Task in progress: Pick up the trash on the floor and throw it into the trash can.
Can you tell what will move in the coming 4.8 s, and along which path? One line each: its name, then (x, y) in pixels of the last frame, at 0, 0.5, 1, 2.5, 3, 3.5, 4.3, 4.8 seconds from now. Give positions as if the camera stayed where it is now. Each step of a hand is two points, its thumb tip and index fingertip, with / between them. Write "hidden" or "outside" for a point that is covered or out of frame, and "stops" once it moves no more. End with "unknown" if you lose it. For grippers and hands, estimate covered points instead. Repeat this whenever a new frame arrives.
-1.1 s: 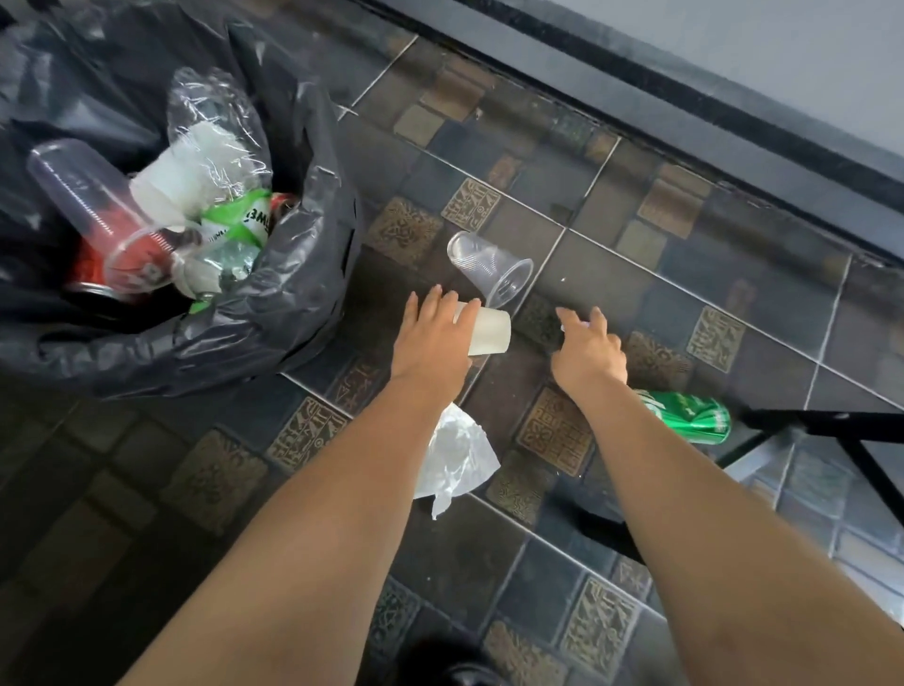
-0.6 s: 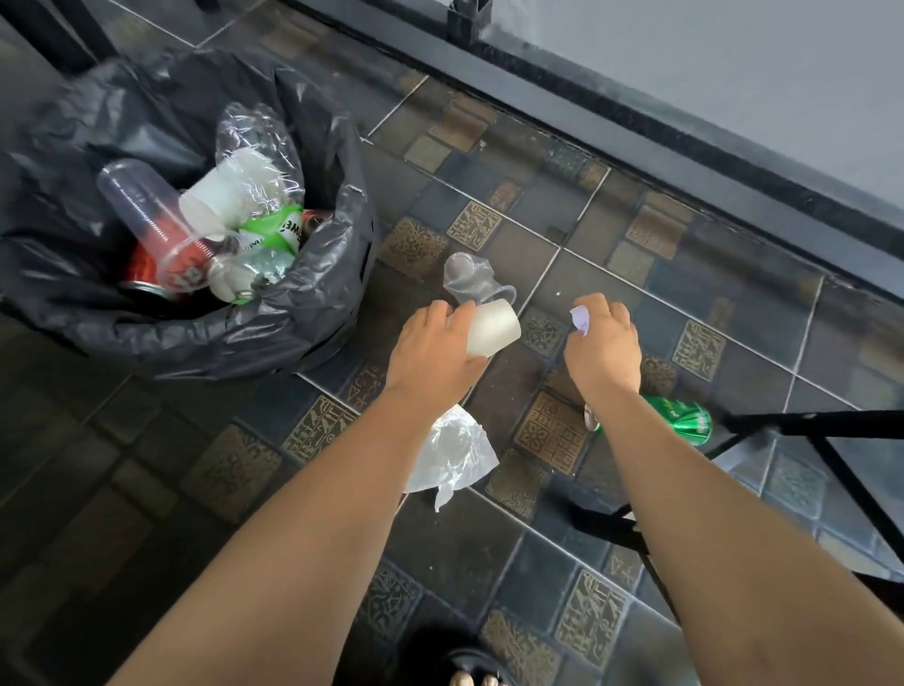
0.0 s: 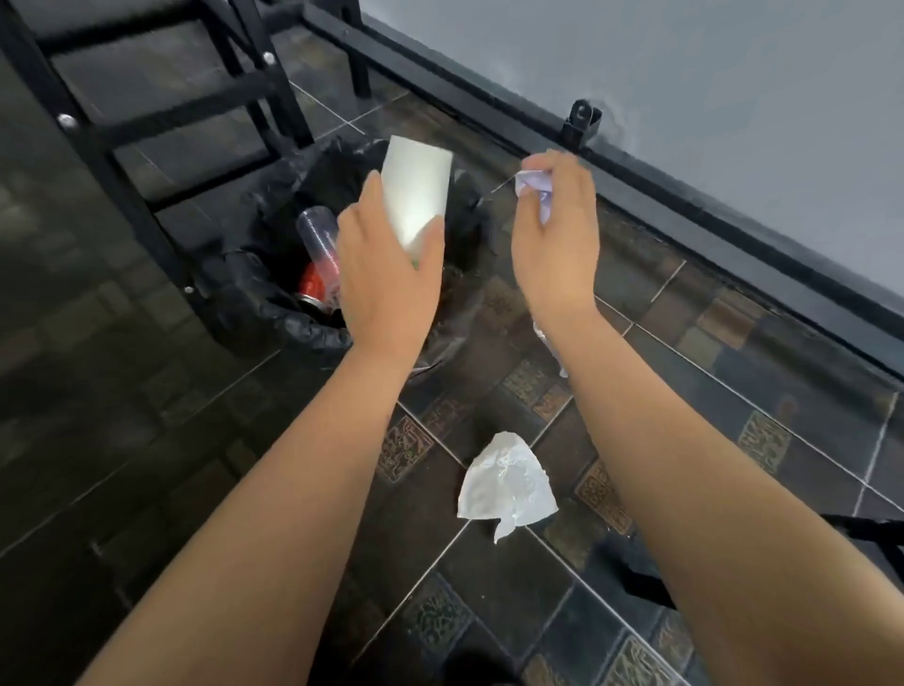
white paper cup: (415, 191) (382, 251) (361, 272) stops
small crumpled lilac paper: (535, 190) (443, 263) (451, 273) hidden hidden hidden hidden hidden
crumpled white tissue: (506, 485) (506, 485) (506, 485) (419, 260) (419, 269) stops
crushed clear plastic cup: (548, 344) (548, 344) (548, 344) (548, 344) (548, 344) (548, 344) (563, 332) (588, 212)
green Sprite can: (723, 497) (723, 497) (723, 497) (723, 497) (723, 497) (723, 497) (670, 417) (666, 256)
left hand: (434, 215)/(368, 170) (357, 245)/(325, 222) (308, 261)/(286, 241) (314, 269)/(288, 243) (502, 307)/(487, 269) (576, 366)/(553, 330) (581, 361)/(577, 353) (612, 261)/(600, 219)
right hand: (536, 193)/(522, 173) (416, 261)/(429, 211) (489, 409)/(510, 362) (413, 267)/(430, 227) (562, 341)/(584, 314) (647, 433)/(680, 434) (623, 445)/(623, 424) (624, 281)/(645, 245)

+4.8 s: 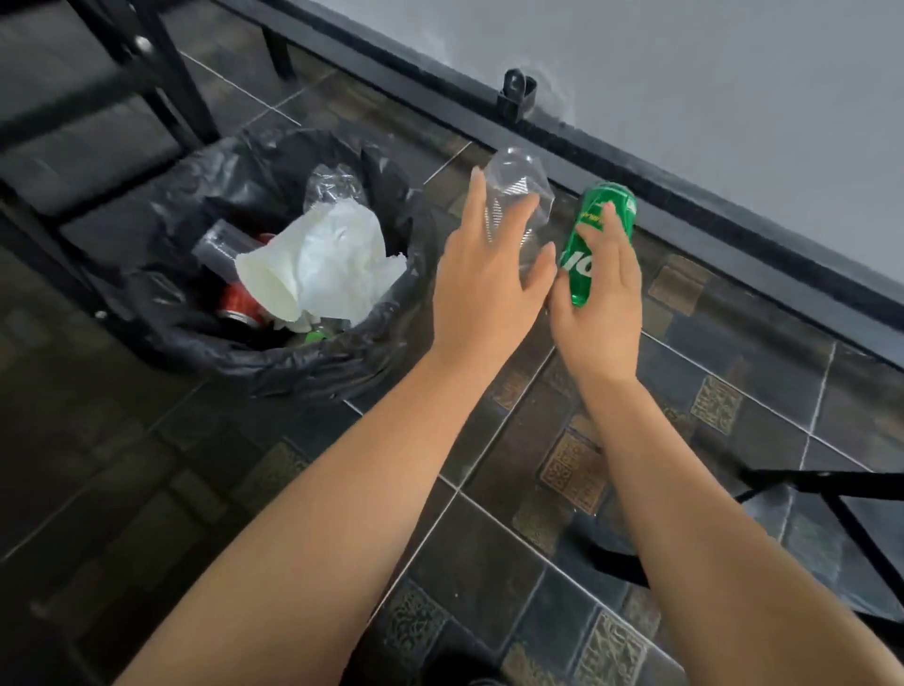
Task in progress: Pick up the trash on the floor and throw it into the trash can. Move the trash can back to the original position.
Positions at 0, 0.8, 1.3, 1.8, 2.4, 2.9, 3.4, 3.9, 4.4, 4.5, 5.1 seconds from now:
crushed clear plastic cup: (516, 198) (194, 215) (174, 221) stops
green Sprite can: (597, 240) (274, 211) (303, 215) stops
trash can with black liner: (282, 262) (282, 262) (282, 262) (305, 265) (272, 241) hidden hidden hidden hidden hidden hidden
left hand: (546, 249)/(531, 204) (248, 242)/(222, 202) (115, 205)/(118, 193) (145, 227)/(155, 214) (14, 141)/(17, 140) unknown
right hand: (561, 267)/(580, 227) (299, 248)/(305, 193) (377, 200)/(395, 172) (413, 217)/(420, 170) (447, 180)/(440, 90) unknown

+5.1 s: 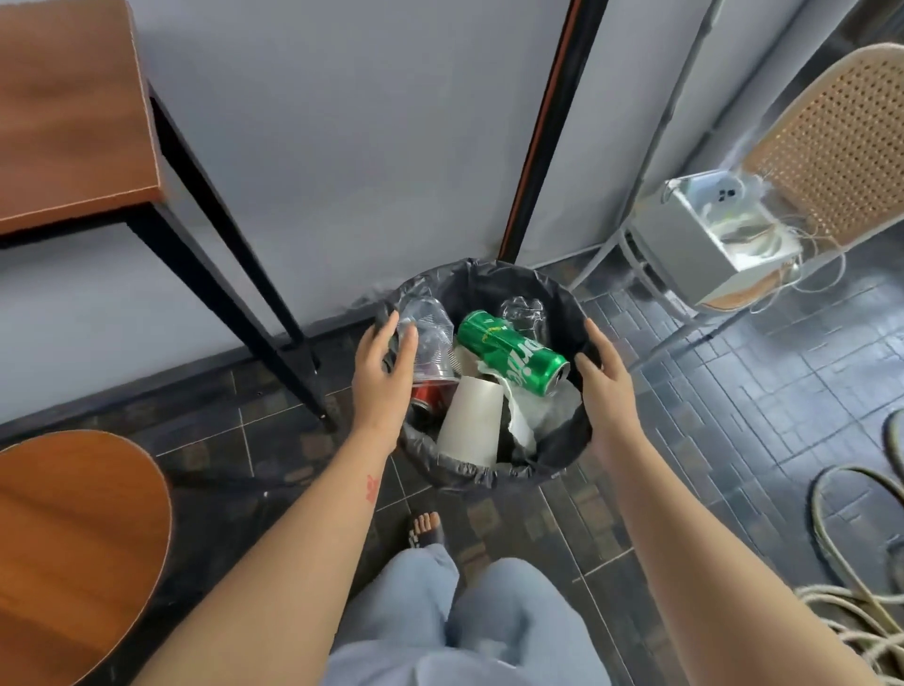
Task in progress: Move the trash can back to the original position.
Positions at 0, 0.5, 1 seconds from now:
trash can with black liner: (489, 375) (446, 326) (411, 340)
left hand: (413, 327)/(400, 308) (391, 302)/(373, 296) (369, 332)/(357, 326)
right hand: (579, 360)/(585, 321) (500, 294)/(493, 271) (445, 317)/(439, 300)

